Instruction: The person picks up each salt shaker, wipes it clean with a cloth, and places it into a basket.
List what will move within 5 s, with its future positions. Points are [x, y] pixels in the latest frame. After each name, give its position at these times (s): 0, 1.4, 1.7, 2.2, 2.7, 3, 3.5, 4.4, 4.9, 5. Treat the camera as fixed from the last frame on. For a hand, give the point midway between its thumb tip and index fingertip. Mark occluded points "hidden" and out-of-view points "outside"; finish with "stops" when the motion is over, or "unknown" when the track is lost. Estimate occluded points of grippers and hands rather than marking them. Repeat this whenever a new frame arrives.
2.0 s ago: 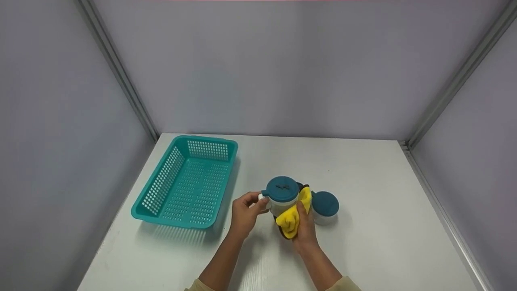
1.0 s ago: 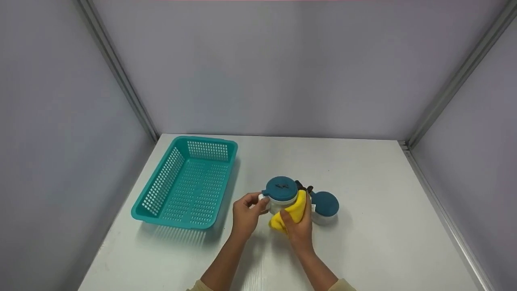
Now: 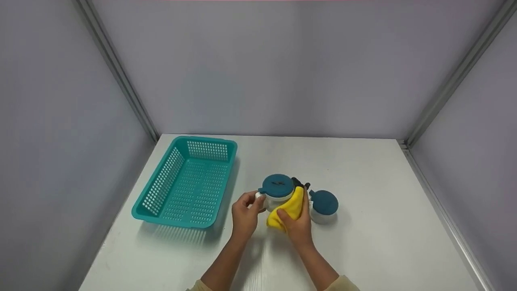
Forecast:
yellow and black cloth: [290, 209] [288, 216] [287, 215] [283, 213] [279, 216] [279, 217] [279, 217] [284, 216] stops

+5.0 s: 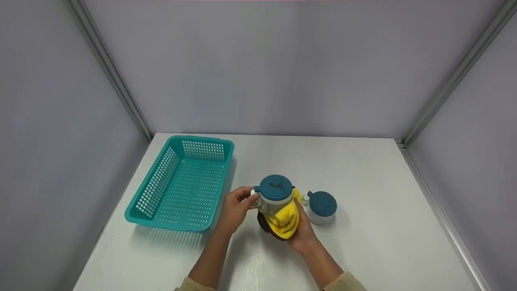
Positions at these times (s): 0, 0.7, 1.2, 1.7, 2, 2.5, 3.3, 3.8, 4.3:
yellow and black cloth: [284, 220] [284, 217] [283, 215] [282, 211] [280, 215] [282, 218] [287, 218] [291, 211] [291, 211]
right hand: [287, 198] [288, 195] [288, 197] [287, 197] [288, 197] [290, 198] [293, 195] [296, 191] [297, 191]

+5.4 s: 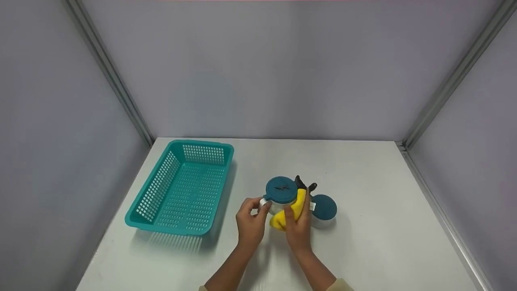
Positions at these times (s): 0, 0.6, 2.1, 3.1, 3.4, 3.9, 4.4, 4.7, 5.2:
glass salt shaker with blue lid: [280, 197] [282, 197] [286, 204] [287, 207] [286, 210] [287, 216] [287, 222] [288, 219] [286, 215]
yellow and black cloth: [295, 209] [293, 210] [302, 216] [305, 219] [304, 221] [306, 224] [308, 227] [309, 223] [306, 219]
right hand: [294, 196] [297, 198] [306, 195] [305, 195] [303, 195] [300, 199] [299, 202] [303, 198] [306, 197]

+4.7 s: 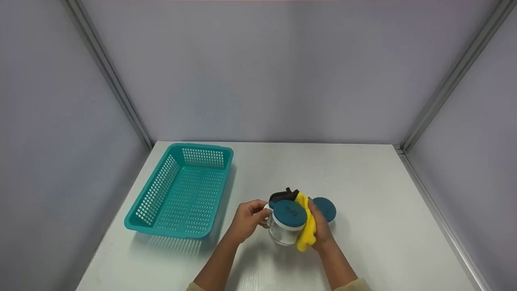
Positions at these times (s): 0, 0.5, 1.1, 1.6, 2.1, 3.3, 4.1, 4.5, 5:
glass salt shaker with blue lid: [288, 221] [285, 217] [284, 209] [285, 205] [277, 201] [273, 197] [283, 204] stops
yellow and black cloth: [309, 226] [305, 222] [299, 217] [298, 213] [290, 210] [290, 208] [296, 224] [295, 229] [289, 235]
left hand: [271, 210] [269, 209] [268, 207] [271, 208] [268, 207] [261, 202] [265, 205] stops
right hand: [302, 201] [305, 200] [306, 202] [301, 206] [286, 213] [281, 225] [307, 203] [302, 203] [295, 209]

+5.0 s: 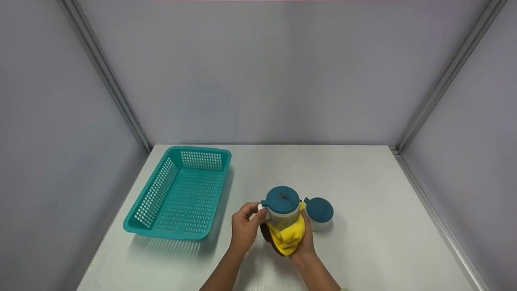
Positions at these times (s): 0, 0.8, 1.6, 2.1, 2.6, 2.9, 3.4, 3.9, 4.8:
glass salt shaker with blue lid: [283, 207] [260, 198] [241, 193] [264, 198] [264, 208] [262, 211] [266, 212] [273, 207] [268, 202]
yellow and black cloth: [288, 235] [304, 227] [318, 212] [296, 202] [277, 204] [276, 203] [277, 203] [290, 205] [282, 205]
left hand: [265, 208] [242, 200] [224, 197] [246, 199] [257, 203] [258, 206] [261, 207] [260, 208] [254, 204]
right hand: [293, 209] [313, 210] [328, 200] [298, 193] [274, 208] [267, 206] [269, 195] [286, 183] [281, 191]

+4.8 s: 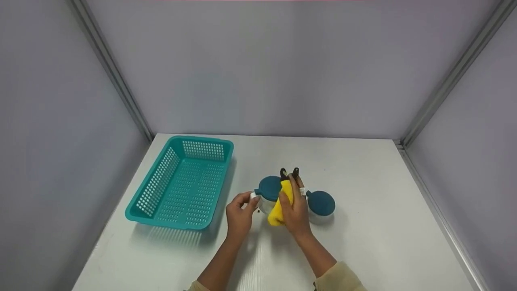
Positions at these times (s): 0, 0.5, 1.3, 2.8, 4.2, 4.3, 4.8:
glass salt shaker with blue lid: [270, 195] [266, 198] [269, 210] [277, 205] [282, 197] stops
yellow and black cloth: [284, 198] [279, 194] [278, 199] [296, 209] [299, 211] [299, 211] [293, 213]
left hand: [256, 196] [259, 196] [263, 199] [260, 198] [266, 196] stops
right hand: [284, 184] [267, 196] [268, 191] [298, 184] [308, 191] [308, 191] [302, 192]

